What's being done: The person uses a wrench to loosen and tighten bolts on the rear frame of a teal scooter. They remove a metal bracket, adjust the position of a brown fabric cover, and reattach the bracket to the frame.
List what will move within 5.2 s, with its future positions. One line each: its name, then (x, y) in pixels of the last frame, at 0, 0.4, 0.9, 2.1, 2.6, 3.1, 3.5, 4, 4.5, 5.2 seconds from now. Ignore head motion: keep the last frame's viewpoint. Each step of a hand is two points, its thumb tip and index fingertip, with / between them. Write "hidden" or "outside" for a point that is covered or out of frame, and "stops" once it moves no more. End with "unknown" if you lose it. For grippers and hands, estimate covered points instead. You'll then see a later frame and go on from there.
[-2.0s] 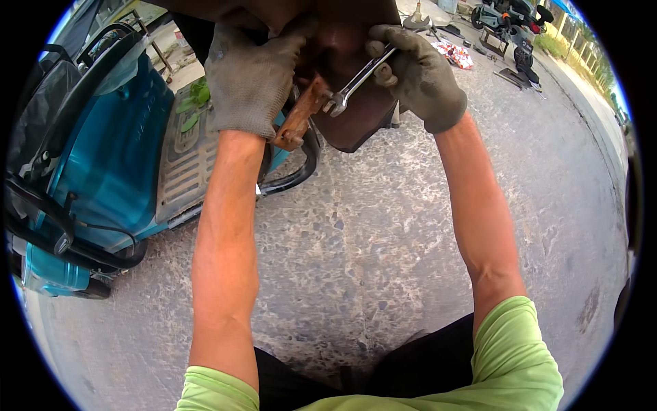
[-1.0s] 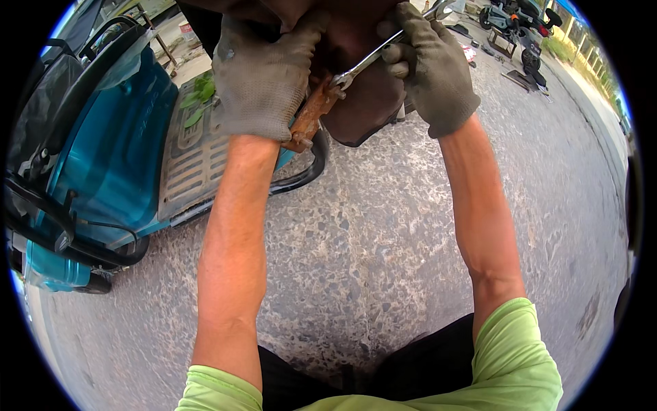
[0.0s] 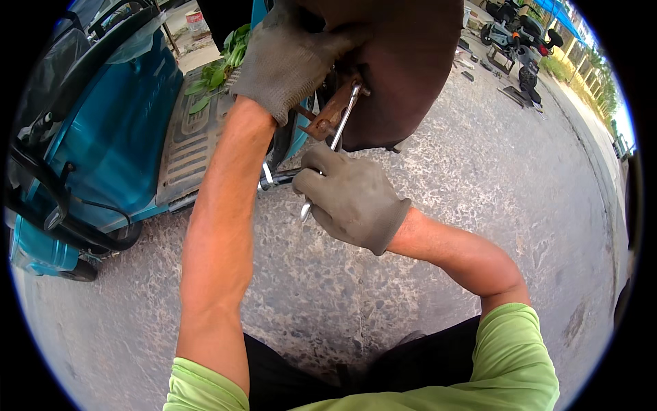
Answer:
silver open-end wrench: (335, 142) (367, 125) (404, 89) (420, 40) (370, 171) (402, 131) (437, 98) (360, 175) (386, 132) (360, 166)
brown fabric cover: (400, 57) (401, 52) (396, 29) outside outside outside outside (410, 5) outside (417, 28)
small rusty nut: (359, 89) (361, 93) (367, 89) hidden hidden hidden hidden hidden (358, 114) hidden
left hand: (367, 51)/(336, 16) (363, 51)/(321, 5) (355, 56)/(317, 19) (369, 37)/(338, 17) (381, 45)/(344, 6) (382, 39)/(342, 17) (384, 38)/(344, 18) (373, 47)/(343, 18) (354, 48)/(341, 20) (355, 59)/(329, 21)
right hand: (318, 199)/(310, 187) (368, 178)/(360, 174) (441, 114)/(435, 119) (472, 0)/(453, 14) (319, 234)/(324, 237) (401, 158)/(391, 151) (493, 107)/(477, 107) (374, 229)/(358, 211) (411, 165)/(399, 156) (362, 215)/(338, 189)

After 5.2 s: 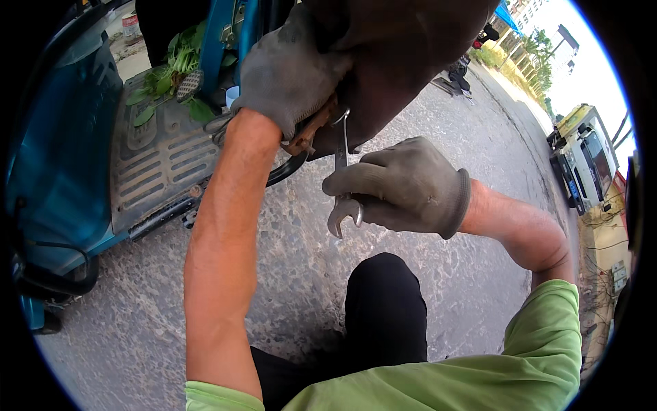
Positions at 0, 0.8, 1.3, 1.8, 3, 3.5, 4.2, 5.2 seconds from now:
silver open-end wrench: (342, 164) (388, 109) (336, 145) (386, 154) (304, 252) stops
brown fabric cover: (395, 46) (392, 36) (388, 33) (383, 27) (386, 26) (342, 7) outside outside
left hand: (339, 69)/(315, 32) (343, 62)/(329, 32) (349, 55)/(314, 22) (341, 56)/(323, 28) (346, 57)/(315, 25) (348, 51)/(314, 24) (345, 49)/(314, 28) (343, 61)/(320, 31)
right hand: (357, 205)/(337, 185) (428, 118)/(414, 114) (343, 191)/(338, 188) (374, 205)/(373, 200) (328, 111)/(336, 114) (325, 108)/(332, 112) (331, 110)/(327, 113) (337, 107)/(324, 132)

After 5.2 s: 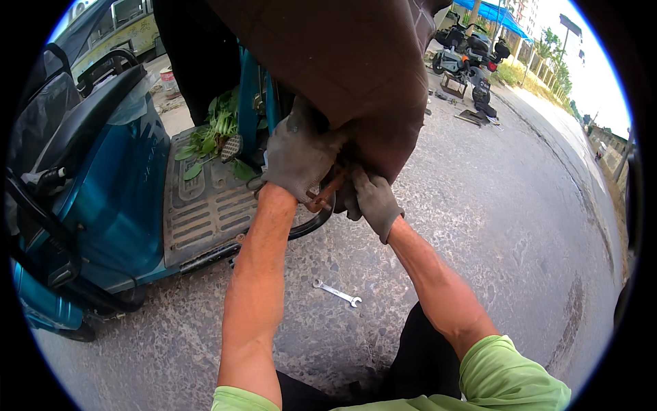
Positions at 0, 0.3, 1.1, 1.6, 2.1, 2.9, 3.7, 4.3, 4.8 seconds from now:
brown fabric cover: (349, 67) (355, 62) (369, 57) (374, 66) (373, 58) (368, 26) (372, 19) (385, 23) (383, 30)
left hand: (348, 130)/(326, 104) (351, 128)/(320, 97) (352, 126)/(318, 96) (359, 125)/(322, 94) (354, 124)/(321, 95) (348, 123)/(327, 102) (349, 123)/(326, 102) (355, 119)/(327, 103) (346, 124)/(326, 104)
right hand: (352, 167)/(345, 189) (352, 167)/(348, 179) (355, 173)/(358, 173) (354, 172)/(348, 185) (360, 170)/(359, 178) (357, 170)/(357, 174) (360, 173)/(363, 169) (360, 165)/(354, 176) (356, 169)/(353, 179)

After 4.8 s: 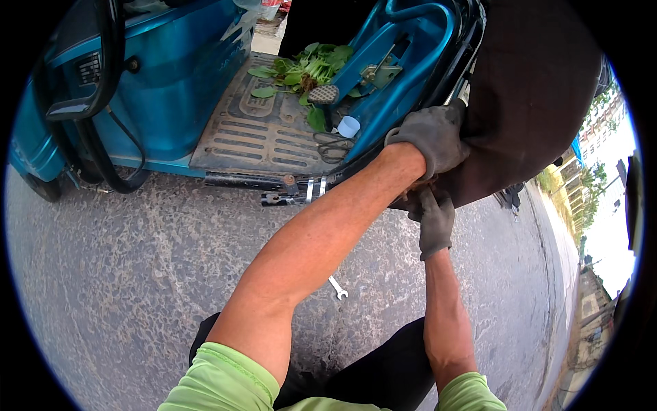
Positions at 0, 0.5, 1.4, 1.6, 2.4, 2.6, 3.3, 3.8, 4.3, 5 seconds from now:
silver open-end wrench: (334, 284) (334, 284) (334, 284) (334, 284) (334, 284) (334, 284) (334, 284) (331, 274) (377, 230) (400, 218)
brown fabric cover: (529, 103) (528, 104) (524, 110) (520, 120) (509, 132) (505, 139) (463, 181) (477, 178) stops
rusty metal bracket: (418, 185) (418, 185) (418, 185) (418, 185) (418, 183) (411, 181) (404, 180) stops
small rusty nut: hidden hidden hidden (420, 212) hidden hidden hidden (359, 289) stops
left hand: (462, 144)/(451, 117) (471, 144)/(451, 118) (464, 144)/(455, 116) (465, 146)/(452, 108) (460, 143)/(450, 106) (457, 140)/(449, 103) (457, 153)/(456, 123) (463, 158)/(456, 122) (462, 153)/(450, 114) (464, 156)/(458, 112)
right hand: (435, 181)/(424, 188) (440, 179)/(423, 191) (434, 191)/(431, 190) (434, 192)/(418, 191) (407, 181)/(388, 201) (405, 183)/(380, 206) (338, 271)/(343, 267) (323, 285)/(327, 283) (361, 238)/(354, 235) (374, 218)/(363, 214)

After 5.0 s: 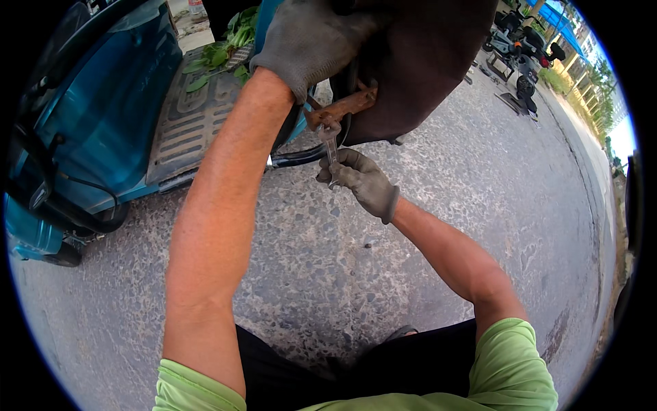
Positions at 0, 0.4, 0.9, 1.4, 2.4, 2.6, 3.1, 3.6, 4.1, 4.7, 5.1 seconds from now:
silver open-end wrench: (332, 156) (356, 136) (371, 134) (393, 113) (477, 112) (388, 18) (257, 51) (331, 30) (340, 44) (256, 132) (286, 157)
brown fabric cover: (426, 57) (430, 48) (426, 50) (421, 45) (381, 2) outside outside outside outside outside outside
rusty metal bracket: (342, 108) (342, 108) (342, 108) (344, 87) (340, 94) (339, 95) (301, 98) (290, 101) (294, 105) stops
left hand: (386, 38)/outside (385, 38)/outside (386, 35)/outside (389, 38)/outside (386, 118)/(382, 101) (395, 57)/(379, 56) (310, 36)/(287, 30) (401, 24)/(361, 37) (376, 40)/(344, 49) (204, 148)/(208, 134) (266, 195)/(254, 198)
right hand: (334, 164)/(324, 164) (371, 147)/(371, 147) (381, 144)/(378, 142) (399, 123)/(396, 113) (392, 86)/(383, 45) (365, 74)/(353, 60) (346, 64)/(327, 58) (335, 68)/(323, 73) (331, 74)/(319, 82) (337, 72)/(327, 83) (335, 70)/(324, 82)

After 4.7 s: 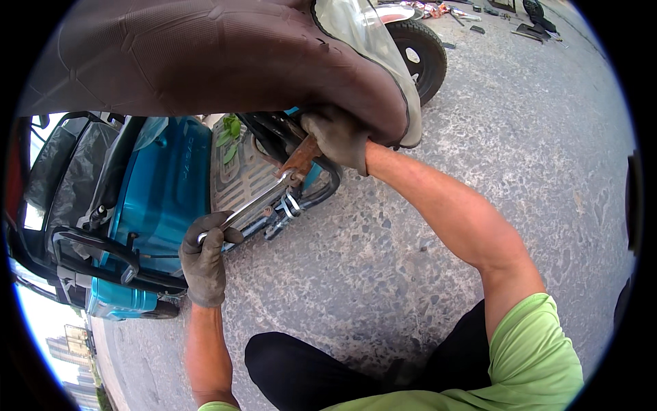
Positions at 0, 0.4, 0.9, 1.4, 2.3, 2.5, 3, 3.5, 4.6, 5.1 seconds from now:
silver open-end wrench: (249, 208) (291, 208) (336, 167) (334, 227) (250, 204) (259, 216) (334, 166) (316, 213) (274, 137) (286, 136)
brown fabric cover: (231, 60) (227, 54) (223, 58) (233, 56) (228, 57) (231, 60) (226, 58) (231, 57) (236, 39) (250, 29)
left hand: (219, 232)/(223, 217) (299, 235)/(296, 238) (379, 159)/(385, 159) (321, 242)/(324, 240) (220, 214)/(221, 212) (241, 243)/(241, 242) (373, 166)/(383, 166) (313, 247)/(320, 245) (260, 107)/(246, 95) (277, 93)/(271, 74)

